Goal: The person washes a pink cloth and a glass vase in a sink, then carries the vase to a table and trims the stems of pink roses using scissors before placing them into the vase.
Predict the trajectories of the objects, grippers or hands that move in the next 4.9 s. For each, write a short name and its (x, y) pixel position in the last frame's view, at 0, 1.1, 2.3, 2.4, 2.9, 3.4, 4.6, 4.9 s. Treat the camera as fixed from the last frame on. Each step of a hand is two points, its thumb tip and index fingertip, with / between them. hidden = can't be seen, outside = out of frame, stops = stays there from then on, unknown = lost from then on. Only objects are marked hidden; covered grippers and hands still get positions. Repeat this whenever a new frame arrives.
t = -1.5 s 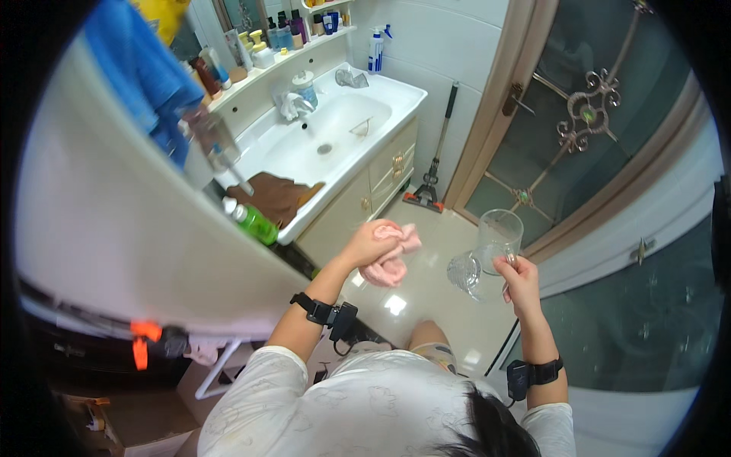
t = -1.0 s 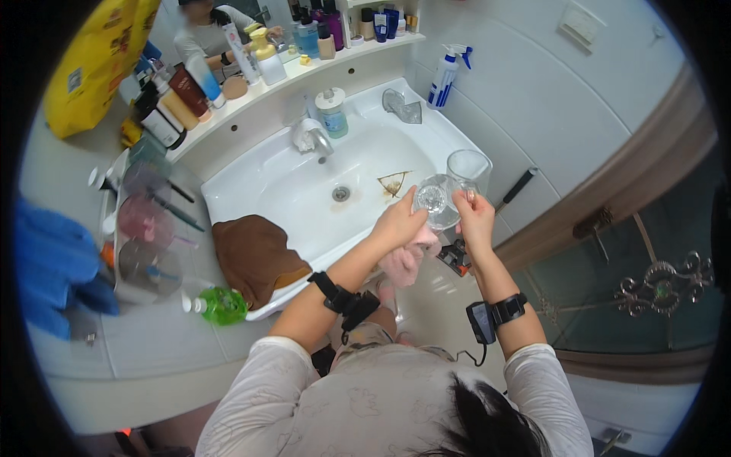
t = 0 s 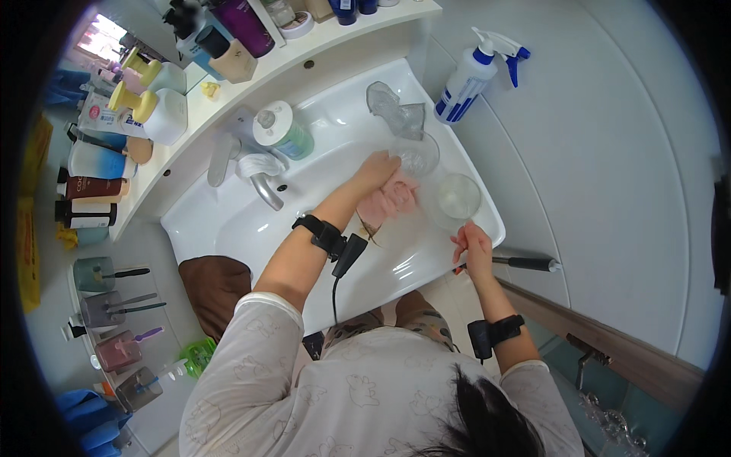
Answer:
pink cloth: (389, 202) (312, 237) (292, 216) (292, 216) (321, 229) (316, 214) stops
crumpled white tissue: hidden hidden (291, 236) (287, 236) (215, 208) stops
left hand: (399, 157)/(398, 164) (306, 209)/(310, 204) (293, 246)/(293, 225) (281, 243)/(281, 225) (274, 233)/(265, 223) (323, 225)/(315, 218) (280, 215)/(285, 217) (295, 212)/(302, 211)
right hand: (469, 224)/(457, 236) (283, 200)/(287, 185) (306, 246)/(295, 233) (311, 249)/(298, 231) (329, 230)/(331, 216) (326, 202)/(326, 217) (332, 199)/(333, 210) (318, 202)/(318, 210)

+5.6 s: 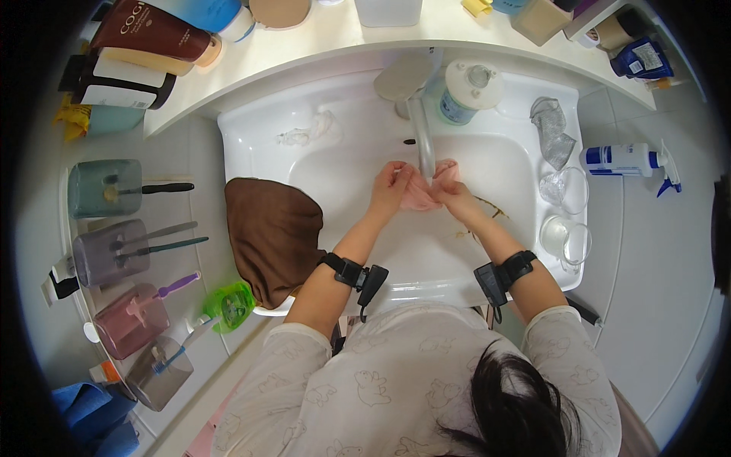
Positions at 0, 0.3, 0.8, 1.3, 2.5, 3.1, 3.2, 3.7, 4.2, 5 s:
pink cloth: (425, 190) (429, 191) (432, 193) (441, 205) (433, 197) (415, 191) (413, 191) (407, 191) (452, 194) (408, 193)
left hand: (409, 170)/(409, 168) (410, 178)/(408, 171) (414, 184)/(416, 175) (418, 211)/(420, 200) (419, 180)/(416, 184) (409, 177)/(406, 182) (418, 184)/(421, 181) (380, 176)/(367, 167) (464, 209)/(454, 205) (402, 182)/(399, 187)
right hand: (432, 181)/(428, 185) (443, 178)/(429, 180) (443, 178)/(427, 179) (463, 190)/(450, 194) (453, 178)/(444, 181) (438, 172)/(427, 177) (442, 177)/(438, 186) (442, 186)/(435, 185) (449, 180)/(429, 183) (438, 188)/(439, 192)

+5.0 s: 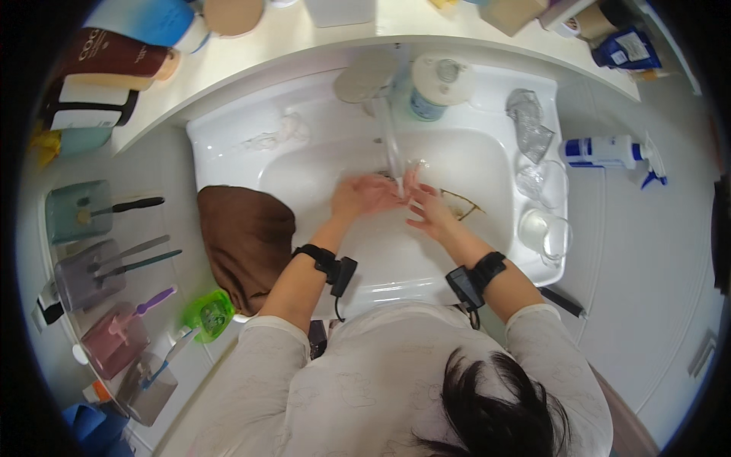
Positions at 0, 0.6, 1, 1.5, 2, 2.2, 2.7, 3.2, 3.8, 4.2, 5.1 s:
pink cloth: (380, 192) (392, 201) (415, 213) (405, 190) (411, 206) (412, 196) (399, 195) (406, 193) (405, 201) (378, 203) (383, 203)
left hand: (374, 181)/(372, 186) (394, 174)/(395, 173) (427, 216)/(417, 204) (404, 182)/(402, 171) (420, 209)/(410, 199) (418, 192)/(412, 191) (402, 194)/(398, 182) (391, 192)/(381, 177) (394, 185)/(389, 178) (412, 206)/(413, 189) (342, 167)/(347, 167)
right hand: (411, 185)/(413, 189) (402, 179)/(380, 190) (403, 163)/(384, 180) (414, 166)/(399, 171) (406, 162)/(385, 180) (406, 174)/(390, 187) (412, 178)/(410, 177) (419, 187)/(422, 179) (417, 190)/(414, 185) (414, 182)/(394, 191) (410, 207)/(402, 203)

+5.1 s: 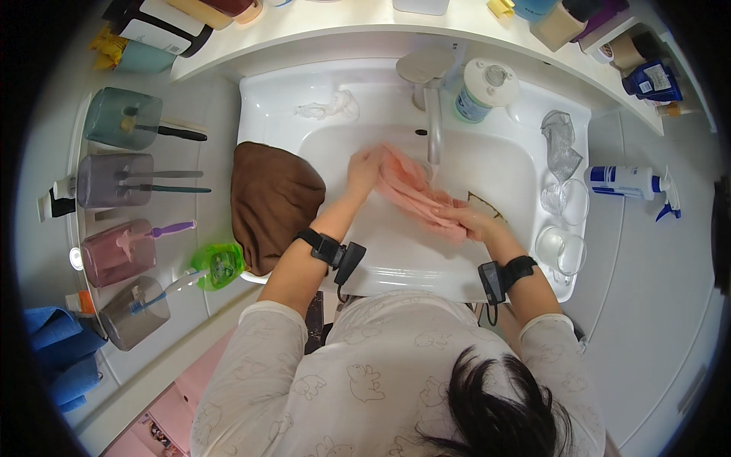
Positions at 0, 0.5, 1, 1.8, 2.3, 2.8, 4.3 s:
pink cloth: (413, 192) (417, 186) (407, 183) (425, 186) (416, 177) (421, 169) (428, 191)
left hand: (381, 151)/(385, 153) (381, 145)/(395, 149) (407, 152)/(411, 153) (383, 194)/(384, 185) (357, 166)/(361, 158) (350, 168)/(354, 152) (439, 203)/(444, 171)
right hand: (439, 199)/(431, 196) (454, 194)/(452, 189) (436, 184)/(432, 179) (473, 184)/(468, 173) (484, 196)/(483, 182) (502, 189)/(498, 177) (436, 193)/(434, 198)

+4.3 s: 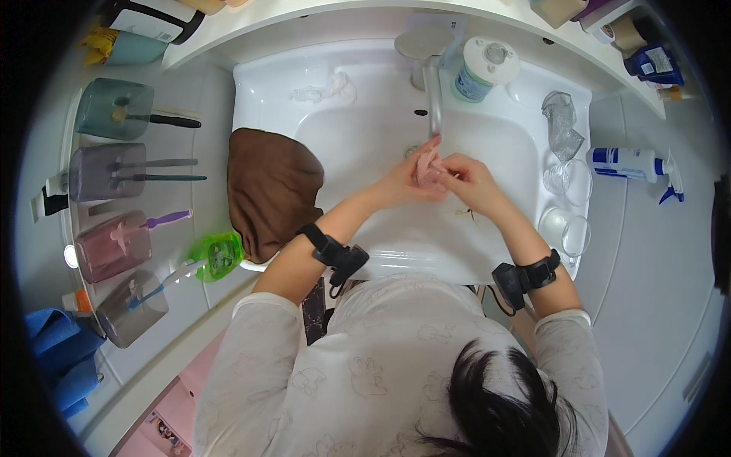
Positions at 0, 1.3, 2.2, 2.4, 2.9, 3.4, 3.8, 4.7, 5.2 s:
pink cloth: (429, 171) (435, 162) (394, 177) (451, 184) (408, 202) (423, 189) (420, 180) (412, 225) (420, 203)
left hand: (441, 184)/(445, 151) (414, 99)/(416, 55) (421, 208)/(443, 185) (419, 228)/(445, 203) (407, 182)/(408, 156) (416, 195)/(413, 191) (428, 169)/(420, 159) (415, 197)/(432, 187) (414, 207)/(417, 207)
right hand: (437, 173)/(435, 178) (439, 149)/(431, 143) (448, 178)/(416, 198) (438, 174)/(420, 179) (417, 164)/(384, 194) (426, 196)/(426, 189) (429, 197)/(427, 188) (407, 223)/(421, 224) (419, 208)/(419, 190)

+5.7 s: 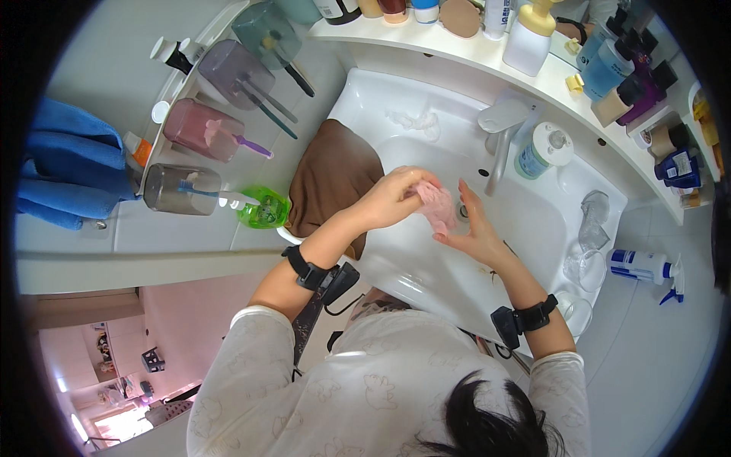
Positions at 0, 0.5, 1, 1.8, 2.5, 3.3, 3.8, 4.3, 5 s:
pink cloth: (436, 207) (416, 208) (404, 204) (365, 274) (390, 261) (400, 266) stops
clear glass mug with handle: (573, 312) (573, 312) (573, 312) (573, 312) (573, 312) (573, 312) (573, 312) (573, 312) (500, 270)
silver mesh scrubbing cloth: (593, 221) (593, 221) (593, 221) (593, 221) (593, 221) (593, 221) (582, 191) (468, 177) (486, 133)
left hand: (424, 196)/(434, 182) (404, 181)/(423, 156) (375, 176)/(386, 149) (301, 287)/(299, 278) (331, 258)/(330, 233) (492, 234)/(502, 222) (470, 182)/(476, 170) (472, 160)/(478, 143) (485, 109)/(480, 117)
right hand: (440, 236)/(463, 184) (418, 206)/(430, 156) (442, 168)/(451, 159) (411, 349)/(406, 327) (448, 324)/(455, 302) (593, 223)/(600, 216) (585, 202)/(583, 205) (559, 327)/(566, 321) (510, 276)/(512, 289)

